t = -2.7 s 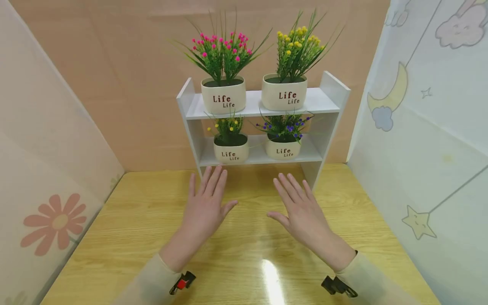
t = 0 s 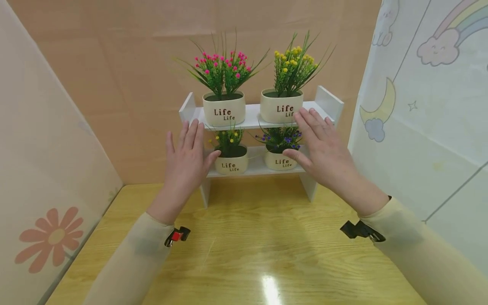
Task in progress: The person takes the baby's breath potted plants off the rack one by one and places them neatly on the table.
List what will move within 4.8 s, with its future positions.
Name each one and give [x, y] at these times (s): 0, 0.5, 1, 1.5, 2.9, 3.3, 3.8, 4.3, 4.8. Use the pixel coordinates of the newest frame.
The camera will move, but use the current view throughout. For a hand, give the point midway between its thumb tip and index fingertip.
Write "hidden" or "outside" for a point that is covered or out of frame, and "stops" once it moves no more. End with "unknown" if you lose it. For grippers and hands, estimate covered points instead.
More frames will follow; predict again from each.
yellow flower plant in cream pot: [283, 94] [283, 94] [283, 94] [283, 94] [283, 94] [284, 94] [286, 93] [292, 94] [296, 99]
right hand: [295, 132] [298, 121] [303, 106] [303, 97] [288, 94] [290, 95] [290, 94] [296, 95] [300, 100]

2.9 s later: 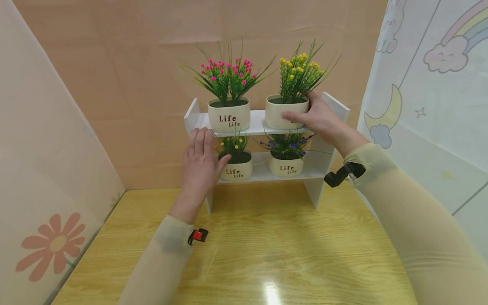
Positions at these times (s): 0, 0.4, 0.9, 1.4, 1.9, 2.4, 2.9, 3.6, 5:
yellow flower plant in cream pot: [289, 100] [289, 100] [292, 99] [298, 100] [302, 105] [306, 115] [307, 127] [311, 152] [325, 188]
right hand: [294, 100] [295, 101] [296, 100] [302, 101] [306, 106] [308, 117] [310, 130] [318, 154] [332, 193]

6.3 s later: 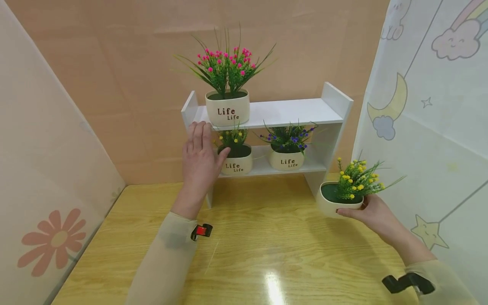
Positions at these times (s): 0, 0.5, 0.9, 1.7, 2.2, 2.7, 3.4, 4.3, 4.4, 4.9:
yellow flower plant in cream pot: [342, 193] [347, 197] [348, 199] [350, 202] [351, 203] [352, 203] [351, 202] [350, 214] stops
right hand: [349, 202] [353, 206] [356, 205] [360, 208] [362, 209] [363, 210] [367, 209] [385, 196] [386, 193] [386, 183]

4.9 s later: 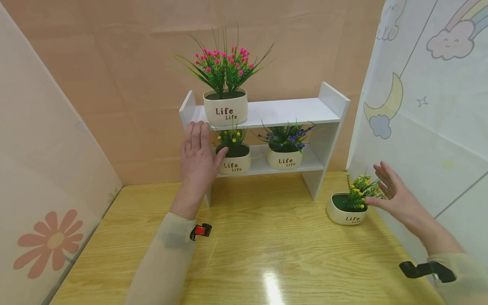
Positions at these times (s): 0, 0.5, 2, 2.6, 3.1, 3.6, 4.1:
right hand: [383, 181] [367, 167] [282, 111] [262, 97] [248, 94] [240, 93] [234, 95]

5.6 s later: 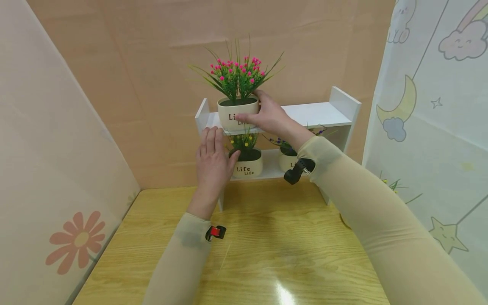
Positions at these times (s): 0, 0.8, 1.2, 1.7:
pink flower plant in cream pot: [238, 101] [241, 95] [247, 93] [255, 94]
right hand: [246, 100] [248, 96] [254, 94] [263, 95]

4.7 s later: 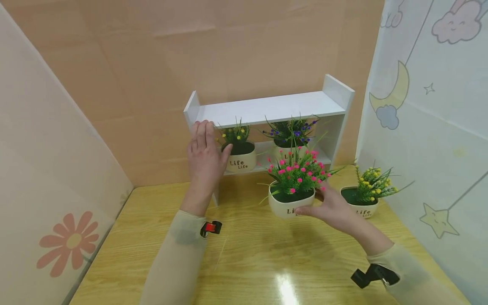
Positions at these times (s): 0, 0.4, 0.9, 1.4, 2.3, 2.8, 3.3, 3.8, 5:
pink flower plant in cream pot: [293, 192] [298, 198] [302, 200] [307, 200] [312, 202] stops
right hand: [305, 192] [309, 200] [315, 202] [319, 204] [321, 204] [320, 208] [323, 212] [325, 207] [338, 189]

